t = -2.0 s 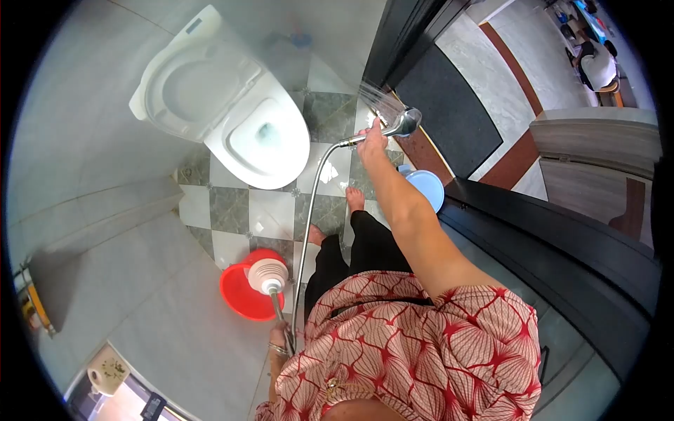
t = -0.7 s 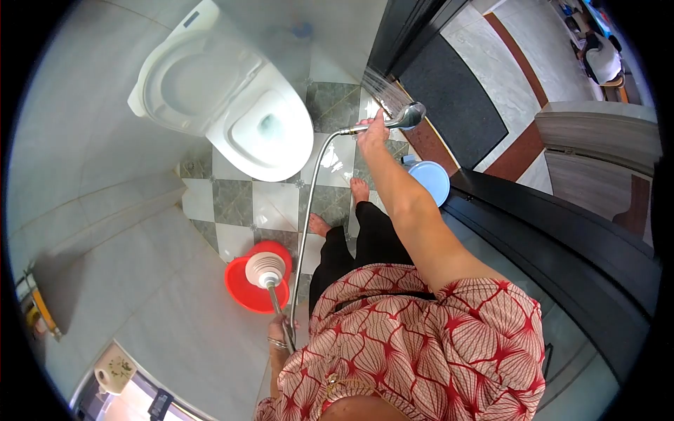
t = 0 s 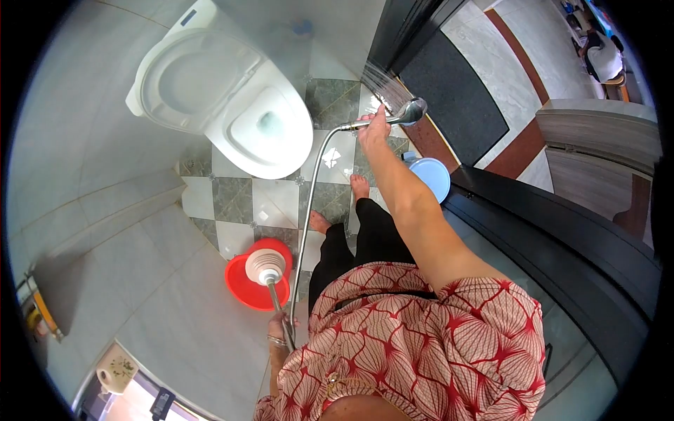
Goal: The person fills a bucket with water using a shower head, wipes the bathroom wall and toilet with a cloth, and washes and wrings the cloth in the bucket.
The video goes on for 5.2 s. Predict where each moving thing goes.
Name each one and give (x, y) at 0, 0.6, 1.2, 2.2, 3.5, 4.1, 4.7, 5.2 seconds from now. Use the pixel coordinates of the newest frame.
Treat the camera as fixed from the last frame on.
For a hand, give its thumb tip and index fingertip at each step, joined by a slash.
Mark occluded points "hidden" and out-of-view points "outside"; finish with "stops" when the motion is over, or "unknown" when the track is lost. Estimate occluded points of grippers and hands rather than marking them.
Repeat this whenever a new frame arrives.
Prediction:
chrome shower head with hose: (410, 112) (408, 112) (417, 130) (414, 119) (410, 114) (395, 107) (411, 113) (410, 112)
right hand: (384, 104)/(376, 114) (383, 105)/(376, 114) (393, 120)/(386, 130) (389, 111)/(382, 120) (386, 108)/(379, 116) (369, 105)/(365, 115) (384, 106)/(379, 115) (384, 105)/(378, 113)

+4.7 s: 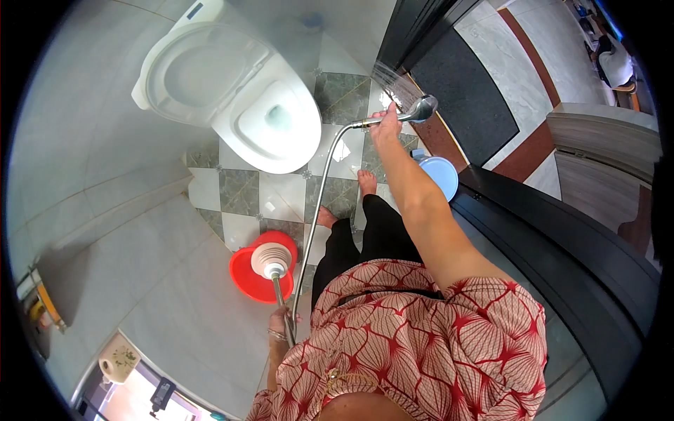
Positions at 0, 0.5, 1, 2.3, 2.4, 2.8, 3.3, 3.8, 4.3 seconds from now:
chrome shower head with hose: (420, 109) (419, 109) (415, 107) (427, 124) (434, 130) (434, 156) (399, 159) (427, 155) (411, 145)
pink plunger with metal handle: (275, 272) (274, 272) (276, 273) (285, 280) (287, 277) (291, 277) (284, 280) (281, 276) (280, 284)
left hand: (284, 305)/(288, 309) (285, 305)/(288, 308) (286, 307)/(291, 310) (299, 311)/(303, 317) (302, 309)/(305, 315) (306, 308)/(309, 314) (297, 310)/(301, 317) (293, 309)/(296, 315) (291, 315)/(296, 319)
right hand: (393, 102)/(388, 111) (393, 101)/(387, 109) (390, 101)/(383, 110) (401, 122)/(397, 131) (408, 128)/(405, 137) (411, 157)/(409, 168) (378, 171)/(377, 175) (403, 161)/(400, 166) (386, 155)/(385, 162)

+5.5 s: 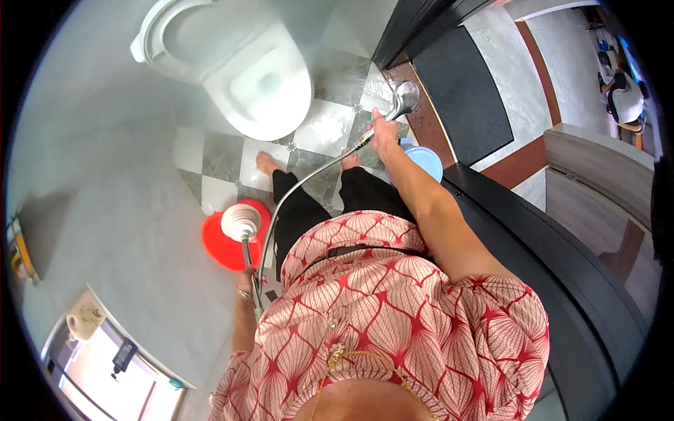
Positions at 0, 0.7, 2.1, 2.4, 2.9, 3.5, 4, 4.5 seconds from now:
chrome shower head with hose: (403, 100) (422, 102) (427, 63) (428, 63) (428, 66) (418, 55) (426, 64) (428, 82)
pink plunger with metal handle: (244, 234) (254, 225) (250, 215) stops
left hand: (250, 264)/(254, 271) (258, 257)/(262, 264) (255, 250)/(258, 256) stops
right hand: (374, 110)/(374, 117) (392, 99)/(390, 107) (395, 58)/(396, 68) (395, 58)/(397, 67) (398, 58)/(397, 68) (385, 52)/(387, 61) (394, 59)/(395, 68) (399, 79)/(398, 87)

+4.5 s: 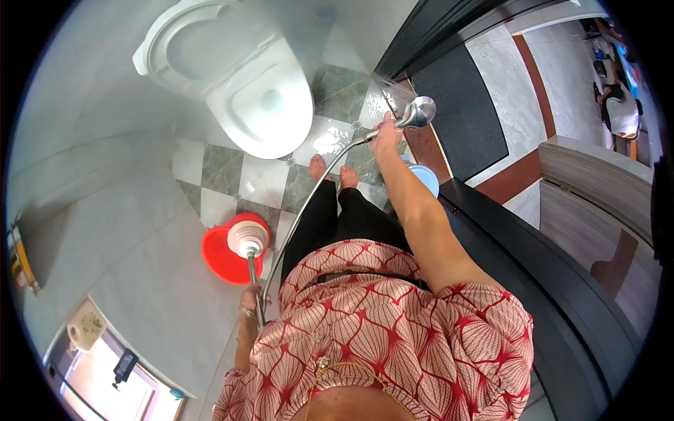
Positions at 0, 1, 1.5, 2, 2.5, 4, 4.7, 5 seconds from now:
chrome shower head with hose: (417, 113) (398, 112) (396, 122) (356, 121) (326, 100) (359, 110) (410, 135) (417, 130)
pink plunger with metal handle: (251, 252) (241, 262) (236, 268) (211, 262) (205, 248) (226, 253) (219, 249) (220, 231)
left hand: (254, 282)/(258, 288) (246, 293)/(249, 303) (241, 301)/(244, 308) (222, 298)/(225, 302) (216, 285)/(220, 292) (237, 288)/(241, 295) (233, 291)/(236, 296) (230, 273)/(235, 278)
right hand: (389, 111)/(388, 119) (370, 122)/(373, 129) (370, 133)/(372, 141) (326, 148)/(330, 155) (301, 130)/(308, 133) (331, 131)/(337, 134) (360, 164)/(369, 172) (370, 148)/(380, 156)

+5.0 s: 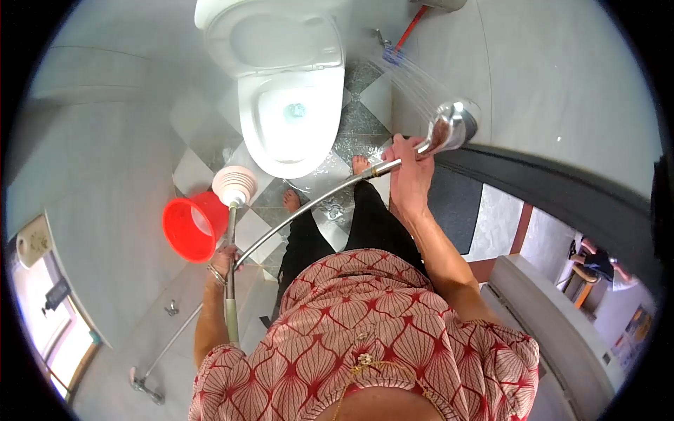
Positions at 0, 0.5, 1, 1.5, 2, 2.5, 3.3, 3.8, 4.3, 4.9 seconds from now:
chrome shower head with hose: (447, 129) (304, 44) (298, 46) (319, 95) (271, 106) (336, 169) (286, 123) (251, 101) (250, 85) (260, 87)
pink plunger with metal handle: (234, 201) (207, 182) (198, 196) (173, 215) (178, 224) (181, 219) (168, 184) (201, 91) (207, 71) (225, 61)
left hand: (233, 245)/(236, 252) (212, 201)/(214, 210) (207, 201)/(209, 211) (175, 247)/(180, 252) (183, 250)/(185, 260) (189, 252)/(192, 254) (193, 201)/(198, 198) (214, 136)/(219, 131) (215, 106)/(216, 110) (225, 97)/(227, 100)
right hand: (399, 139)/(408, 149) (268, 70)/(278, 67) (267, 69)/(276, 73) (287, 106)/(291, 116) (258, 134)/(265, 141) (316, 180)/(319, 187) (258, 135)/(259, 145) (211, 112)/(212, 120) (309, 61)/(307, 63) outside

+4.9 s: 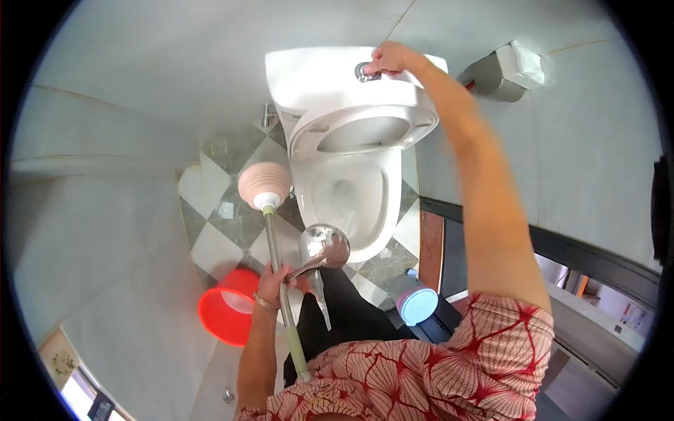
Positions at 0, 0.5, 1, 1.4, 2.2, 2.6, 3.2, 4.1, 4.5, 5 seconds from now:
chrome shower head with hose: (322, 248) (296, 240) (288, 240) (323, 278) (448, 325) (459, 306) (369, 336) (230, 369) (229, 353) (234, 346)
pink plunger with metal handle: (268, 206) (241, 209) (244, 245) (258, 285) (304, 333) (296, 366) (314, 416) outside outside (320, 417)
left hand: (285, 265)/(284, 263) (263, 261)/(263, 259) (267, 281)/(269, 280) (287, 312)/(288, 311) (314, 357)/(314, 356) (313, 387)/(311, 388) outside outside outside outside
right hand: (365, 72)/(381, 72) (344, 76)/(369, 73) (467, 99)/(472, 96) (330, 336)/(331, 328) (409, 333)/(410, 329) (427, 319)/(426, 320) (370, 353)/(373, 353) (255, 377)/(253, 367) (246, 361)/(242, 350) (252, 352)/(250, 347)

